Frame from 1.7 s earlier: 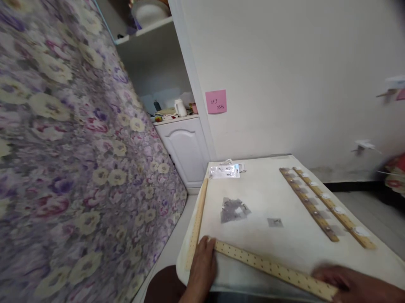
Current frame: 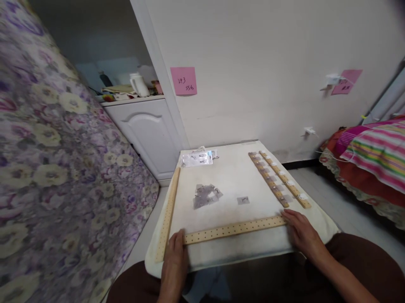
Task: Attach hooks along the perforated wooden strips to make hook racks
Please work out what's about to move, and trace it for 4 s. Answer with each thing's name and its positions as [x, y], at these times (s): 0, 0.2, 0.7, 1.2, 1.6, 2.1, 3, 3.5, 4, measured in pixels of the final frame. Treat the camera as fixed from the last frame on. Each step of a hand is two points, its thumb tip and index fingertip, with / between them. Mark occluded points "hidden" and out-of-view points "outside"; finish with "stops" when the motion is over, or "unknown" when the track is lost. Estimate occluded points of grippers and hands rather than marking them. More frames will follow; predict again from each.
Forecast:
clear adhesive hook: [243, 200] [243, 200] [242, 201] [220, 217] [209, 233] [206, 243] [192, 261] [180, 247] [180, 245]
left hand: [183, 247]/[184, 229] [183, 249]/[181, 232] [183, 259]/[180, 240] [209, 241]/[206, 227] [209, 238]/[209, 229] [208, 241]/[209, 239] [193, 264]/[194, 262] [182, 251]/[182, 256] [181, 251]/[182, 256]
right hand: [289, 225]/[281, 214] [272, 213]/[266, 207] [247, 201]/[246, 202] [227, 217]/[226, 216] [215, 233]/[211, 233] [215, 238]/[211, 227] [199, 242]/[193, 243] [188, 235]/[182, 235] [187, 235]/[182, 233]

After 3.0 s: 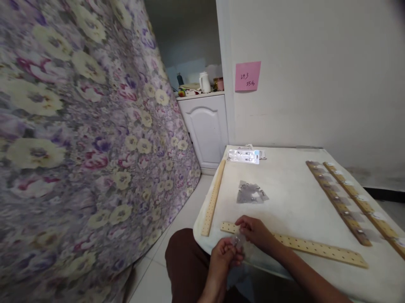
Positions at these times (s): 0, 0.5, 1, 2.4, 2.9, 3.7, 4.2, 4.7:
clear adhesive hook: [238, 242] [225, 226] [225, 225] [224, 225] [224, 222] [224, 223] [225, 217] [225, 217]
left hand: [238, 246]/[236, 245] [226, 230]/[225, 235] stops
right hand: [243, 230]/[237, 228] [231, 219]/[225, 217] [230, 219]/[225, 216] [228, 224]/[225, 216] [227, 225]/[224, 214] [227, 219]/[222, 214] [263, 241]/[259, 228] [267, 237]/[260, 228]

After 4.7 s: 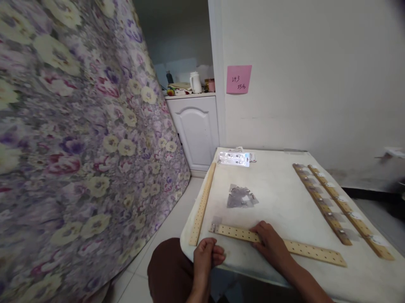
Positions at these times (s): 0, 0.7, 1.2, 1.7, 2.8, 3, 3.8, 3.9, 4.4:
clear adhesive hook: hidden hidden [235, 203] [241, 237] [231, 232] [228, 230] stops
left hand: [215, 238]/[215, 242] [216, 237]/[216, 241] [214, 236]/[215, 244] [232, 234]/[236, 240] [233, 239]/[230, 244] [230, 237]/[227, 241] stops
right hand: [258, 244]/[251, 234] [252, 211]/[247, 207] [238, 207]/[235, 208] [255, 238]/[251, 238] [236, 226]/[229, 221] [233, 223]/[225, 221] stops

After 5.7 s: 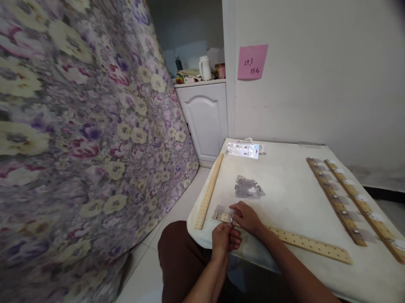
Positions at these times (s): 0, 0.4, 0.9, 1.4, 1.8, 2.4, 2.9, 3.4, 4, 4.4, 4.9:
clear adhesive hook: hidden hidden hidden hidden hidden [251, 196] [253, 219] [253, 229] [255, 235] [258, 233] [255, 230]
left hand: [232, 223]/[232, 227] [233, 223]/[232, 228] [234, 223]/[233, 227] [234, 226]/[233, 229] [234, 225]/[233, 230] [233, 225]/[232, 230] [246, 226]/[250, 232] [251, 230]/[250, 237] [255, 235]/[254, 241] [257, 237]/[256, 242] [255, 231]/[254, 237]
right hand: [234, 216]/[230, 209] [234, 216]/[230, 209] [233, 216]/[230, 209] [235, 211]/[231, 206] [251, 200]/[248, 199] [249, 198]/[247, 199] [264, 228]/[258, 228] [271, 232]/[265, 228] [267, 230]/[265, 224] [267, 229]/[262, 224] [261, 223]/[257, 219]

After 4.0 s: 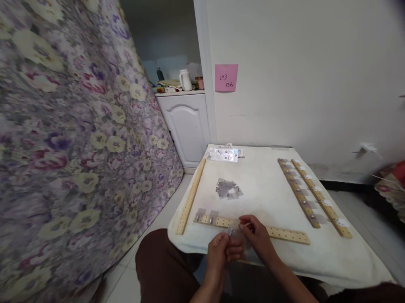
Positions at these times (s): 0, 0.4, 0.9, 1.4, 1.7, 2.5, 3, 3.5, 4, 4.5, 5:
clear adhesive hook: [232, 232] [234, 229] [232, 227] [226, 218] stops
left hand: [231, 232]/[231, 238] [233, 234]/[233, 239] [232, 229]/[232, 236] [226, 224]/[226, 231] stops
right hand: [242, 226]/[240, 221] [242, 226]/[239, 222] [238, 221]/[234, 218] [231, 216]/[228, 214] [230, 216]/[227, 214] [230, 216]/[228, 214] [229, 217]/[228, 214] [229, 220]/[228, 213] stops

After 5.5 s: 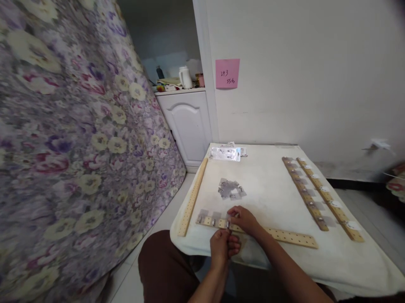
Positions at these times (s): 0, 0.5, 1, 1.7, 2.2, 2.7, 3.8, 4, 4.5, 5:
perforated wooden strip: [254, 231] [254, 231] [252, 230] [247, 225] stops
clear adhesive hook: hidden hidden hidden hidden [236, 193] [238, 196] [260, 223] [262, 227] [261, 234] [262, 243]
clear adhesive hook: hidden hidden hidden hidden hidden [234, 199] [250, 197] stops
right hand: [231, 220]/[229, 215] [249, 221]/[246, 215] [255, 235]/[252, 228] [248, 229]/[247, 221] [239, 199]/[236, 193] [243, 198]/[240, 197] [264, 226]/[266, 226] [264, 230]/[265, 229] [271, 230]/[266, 230] [267, 235]/[263, 235]

